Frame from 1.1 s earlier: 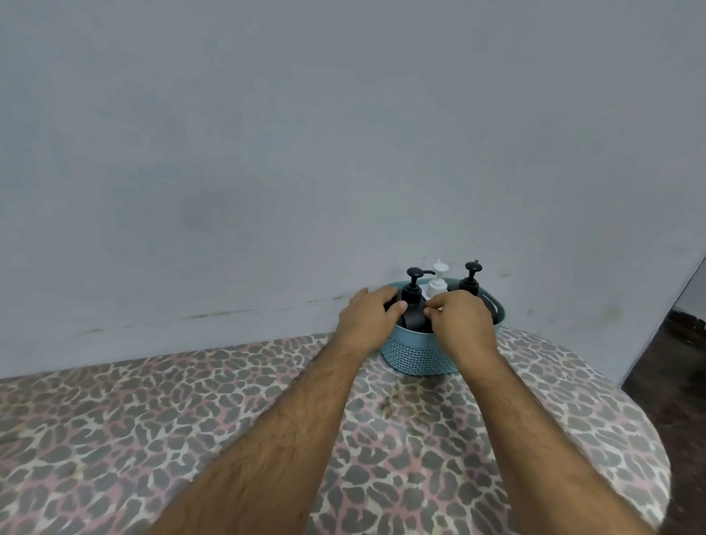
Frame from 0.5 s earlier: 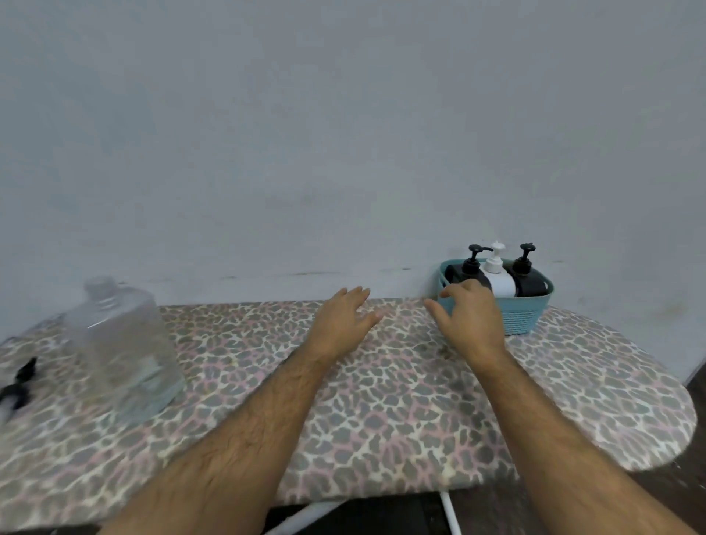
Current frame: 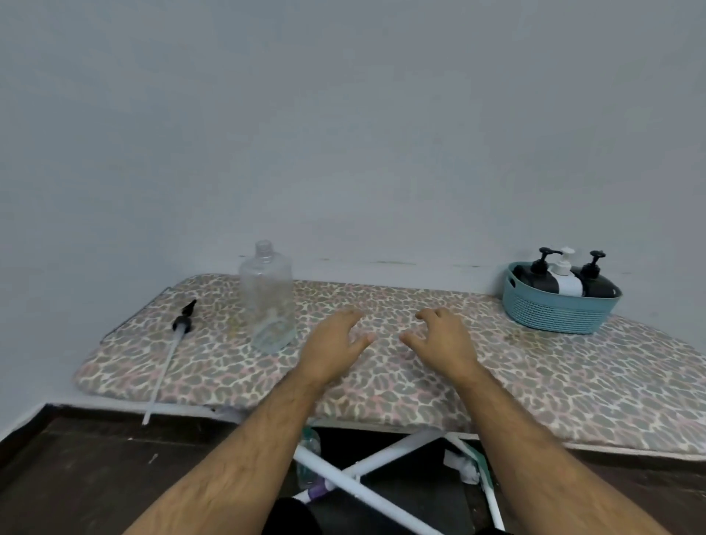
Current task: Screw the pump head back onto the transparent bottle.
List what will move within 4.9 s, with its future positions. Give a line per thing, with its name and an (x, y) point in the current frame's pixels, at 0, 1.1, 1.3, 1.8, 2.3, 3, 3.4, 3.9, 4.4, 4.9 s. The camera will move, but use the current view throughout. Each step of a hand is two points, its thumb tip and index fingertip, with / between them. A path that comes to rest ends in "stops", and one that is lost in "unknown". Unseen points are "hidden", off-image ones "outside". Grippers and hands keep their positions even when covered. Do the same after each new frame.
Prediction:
transparent plastic bottle: (268, 299) (282, 299) (307, 301) (321, 308) (307, 312) (321, 314) (340, 321) stops
black pump head with long white tube: (182, 323) (182, 323) (182, 323) (182, 323) (183, 316) (239, 212) (259, 124) (290, 117) (341, 246) (341, 258)
left hand: (373, 331)/(360, 307) (281, 310)/(256, 282) (302, 312)/(283, 285) (289, 302)/(284, 291) (200, 312)/(179, 332) (241, 207)/(242, 213) (261, 117)/(260, 117) (290, 109)/(290, 107) (348, 244)/(345, 237) (349, 261)/(343, 253)
right hand: (401, 331)/(418, 313) (286, 303)/(292, 281) (303, 304)/(317, 280) (313, 311)/(328, 284) (301, 313)/(312, 285) (315, 318)/(326, 290) (335, 324)/(347, 291) (335, 325)/(346, 292) (333, 325)/(348, 299) (322, 314)/(347, 276)

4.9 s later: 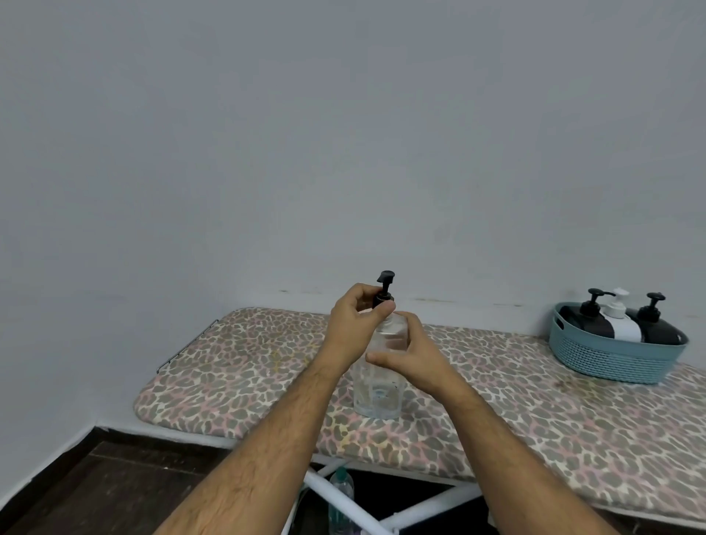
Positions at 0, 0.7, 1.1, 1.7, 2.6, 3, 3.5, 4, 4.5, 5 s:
transparent plastic bottle: (381, 366) (380, 366) (380, 365) (380, 365) (380, 366) (379, 366) (381, 366) (380, 365) (381, 360) (451, 322)
black pump head with long white tube: (383, 299) (384, 301) (382, 299) (383, 299) (384, 305) (383, 303) (384, 304) (383, 303) (384, 303) (457, 270)
left hand: (391, 303)/(385, 294) (384, 305)/(390, 292) (401, 298)/(395, 295) (402, 302)/(392, 292) (377, 300)/(380, 281) (398, 307)/(378, 286) (403, 306)/(392, 302) (396, 309)/(392, 299) (369, 394)/(358, 357) (441, 349)/(430, 322)
right hand: (366, 355)/(387, 316) (362, 345)/(389, 316) (361, 345)/(389, 318) (361, 348)/(387, 313) (361, 347)/(391, 319) (359, 346)/(388, 315) (360, 346)/(389, 314) (365, 348)/(387, 317) (391, 392)/(397, 363) (461, 342)/(461, 323)

